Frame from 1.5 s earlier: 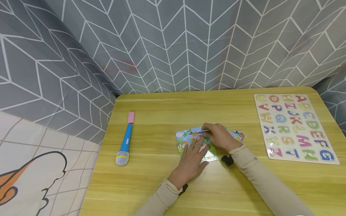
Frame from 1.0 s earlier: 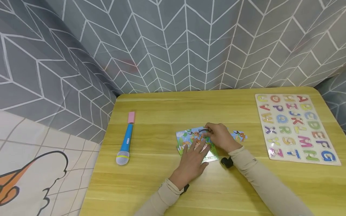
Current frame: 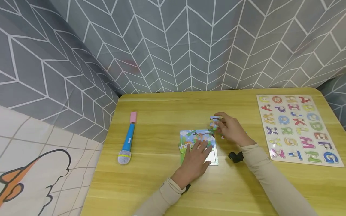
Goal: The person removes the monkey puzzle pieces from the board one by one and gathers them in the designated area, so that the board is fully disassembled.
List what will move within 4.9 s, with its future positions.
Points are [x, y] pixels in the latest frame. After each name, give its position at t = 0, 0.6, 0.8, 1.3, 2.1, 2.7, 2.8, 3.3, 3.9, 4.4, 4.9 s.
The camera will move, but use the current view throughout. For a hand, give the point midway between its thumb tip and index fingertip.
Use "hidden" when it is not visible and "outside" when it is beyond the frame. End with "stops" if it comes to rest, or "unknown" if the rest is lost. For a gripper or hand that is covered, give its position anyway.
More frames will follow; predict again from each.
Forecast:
corner puzzle piece with branch: [215, 122] [246, 127] [250, 131] [253, 138] [249, 136] [248, 136] [248, 136] [247, 136] [251, 137] stops
right hand: [214, 119] [247, 122] [253, 127] [256, 134] [248, 136] [235, 134] [234, 133] [246, 137] [252, 138] [240, 135] [211, 145]

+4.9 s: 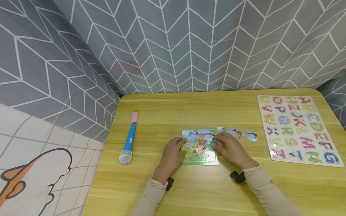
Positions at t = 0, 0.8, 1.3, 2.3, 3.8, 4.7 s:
puzzle piece with small house: [187, 147] [186, 148] [185, 147] [186, 147] [222, 143] [223, 142]
right hand: [212, 145] [187, 148] [183, 149] [184, 146] [226, 140] [228, 139]

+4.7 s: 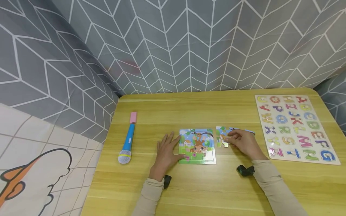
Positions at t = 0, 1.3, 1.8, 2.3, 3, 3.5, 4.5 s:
right hand: [227, 138] [199, 144] [194, 145] [194, 145] [194, 145] [200, 143] [203, 147]

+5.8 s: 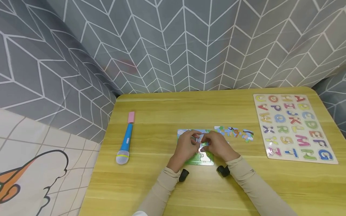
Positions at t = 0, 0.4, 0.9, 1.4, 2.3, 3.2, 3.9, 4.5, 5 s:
left hand: [199, 140] [194, 140] [195, 142] [194, 142] [193, 141] [194, 142] [193, 142] [194, 140] [190, 137]
right hand: [200, 148] [200, 149] [199, 148] [199, 146] [198, 145] [198, 146] [197, 146] [198, 143] [209, 140]

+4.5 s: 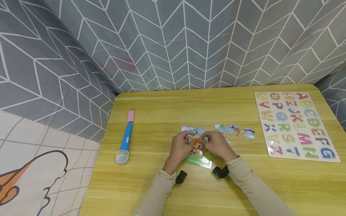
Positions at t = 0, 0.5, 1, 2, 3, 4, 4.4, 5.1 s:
puzzle piece with left half of monkey face: [196, 145] [191, 142] [191, 142] [193, 143] [197, 143] [237, 144] stops
puzzle piece with right half of monkey face: [203, 146] [211, 144] [206, 146] hidden [206, 146] stops
left hand: [194, 139] [191, 136] [191, 137] [184, 146] [184, 146] unknown
right hand: [199, 142] [210, 139] [202, 146] [189, 144] [194, 136] [239, 140] [237, 138] [237, 138]

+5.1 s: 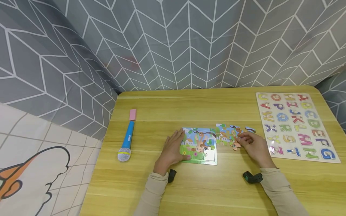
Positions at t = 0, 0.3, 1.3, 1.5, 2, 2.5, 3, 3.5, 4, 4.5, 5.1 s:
puzzle piece with right half of monkey face: [209, 145] [209, 145] [209, 144] [209, 144] [215, 145] [243, 144] [253, 141] [251, 143] stops
right hand: [238, 138] [240, 136] [208, 145] [209, 146] [218, 144] [246, 138] [258, 137] [254, 138] [255, 138] [219, 147] [200, 154]

